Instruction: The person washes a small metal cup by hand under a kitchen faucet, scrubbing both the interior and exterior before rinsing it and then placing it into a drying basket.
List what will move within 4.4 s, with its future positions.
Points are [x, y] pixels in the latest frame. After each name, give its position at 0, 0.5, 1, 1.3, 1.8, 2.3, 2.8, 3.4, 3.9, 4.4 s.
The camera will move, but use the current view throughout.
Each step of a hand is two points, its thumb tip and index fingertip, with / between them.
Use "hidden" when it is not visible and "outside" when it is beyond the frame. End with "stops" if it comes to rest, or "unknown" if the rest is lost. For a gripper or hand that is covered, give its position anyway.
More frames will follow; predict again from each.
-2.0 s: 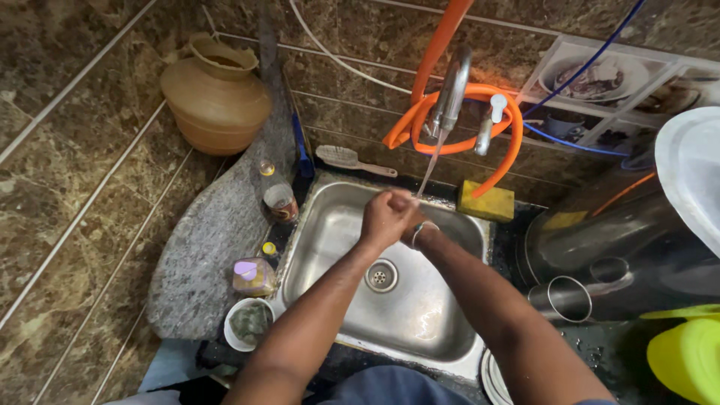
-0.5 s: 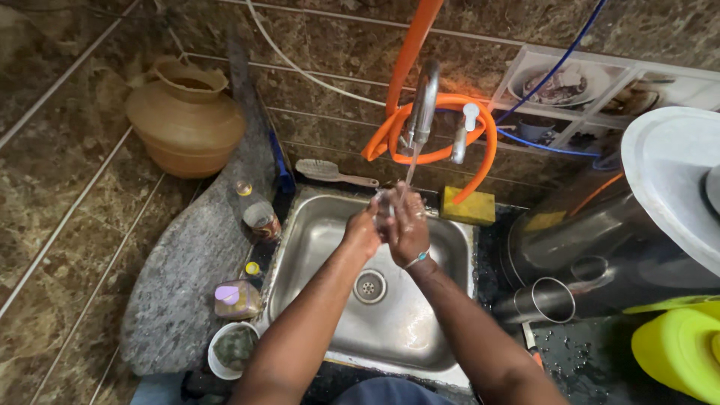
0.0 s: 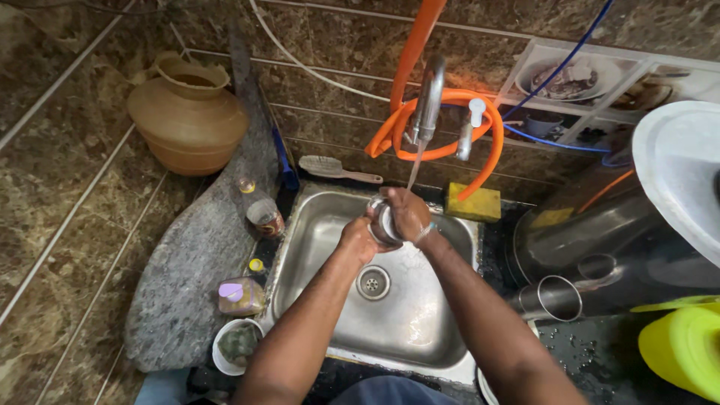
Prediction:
small steel cup: [386, 223] [383, 224] [388, 206] [386, 209] [392, 226] [385, 227] [380, 228] [369, 202] [373, 235] [391, 234]
left hand: [371, 212]/[387, 211] [375, 209]/[389, 208] [370, 201]/[386, 199] [366, 212]/[376, 211] [404, 212]/[402, 214] [375, 204]/[391, 211] [368, 207]/[384, 213] [351, 188]/[367, 184] [360, 212]/[380, 224] [385, 210]/[388, 225]
right hand: [393, 192]/[388, 193] [382, 208]/[389, 202] [387, 227]/[392, 196] [387, 218]/[402, 194] [380, 248]/[395, 201] [399, 212]/[395, 210] [406, 192]/[391, 192] [409, 198]/[391, 201] [399, 200]/[390, 204] [398, 241]/[394, 239]

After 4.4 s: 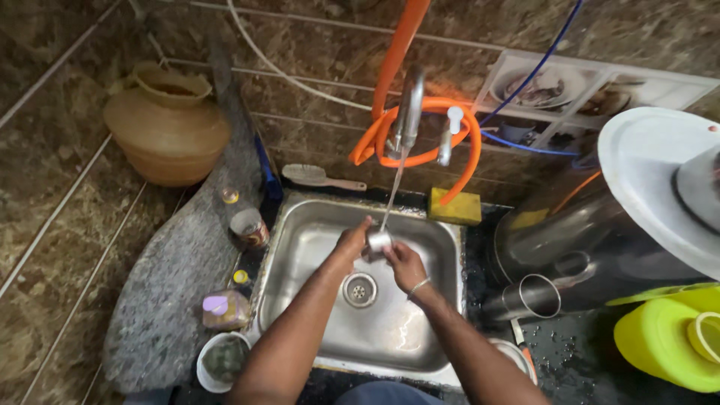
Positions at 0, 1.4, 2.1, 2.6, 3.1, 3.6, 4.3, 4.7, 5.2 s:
small steel cup: [377, 242] [361, 237] [356, 251] [365, 251] [376, 242] [395, 234] [405, 281] [401, 284] [401, 289]
left hand: [370, 219]/[373, 234] [358, 229]/[362, 228] [347, 233]/[351, 239] [359, 198]/[355, 204] [363, 150]/[368, 144] [397, 152]/[395, 134] [389, 253]/[407, 265] [388, 259]/[405, 273] [395, 261]/[408, 275]
right hand: [384, 249]/[380, 247] [394, 205]/[384, 205] [389, 179]/[391, 174] [377, 244]/[380, 259] [373, 255]/[385, 257] [390, 257]/[398, 251] [377, 310]/[395, 285] [378, 322]/[391, 301] [385, 344]/[388, 301]

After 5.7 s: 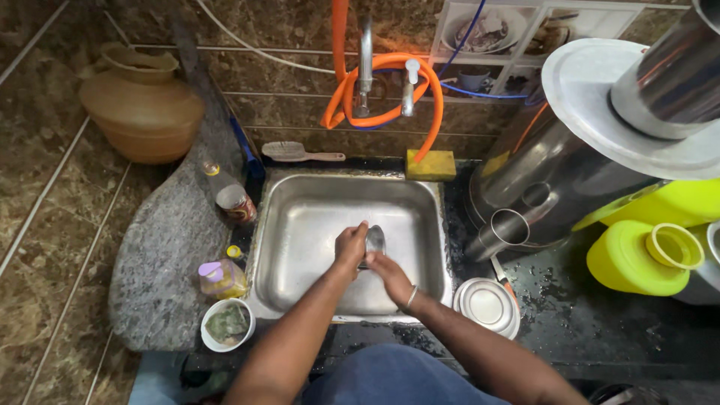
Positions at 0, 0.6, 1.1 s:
small steel cup: [372, 244] [364, 242] [379, 257]
left hand: [367, 220]/[366, 228] [370, 227]/[356, 222] [381, 240]/[360, 236]
right hand: [378, 258]/[366, 255] [375, 266]/[377, 268] [390, 267]/[389, 265]

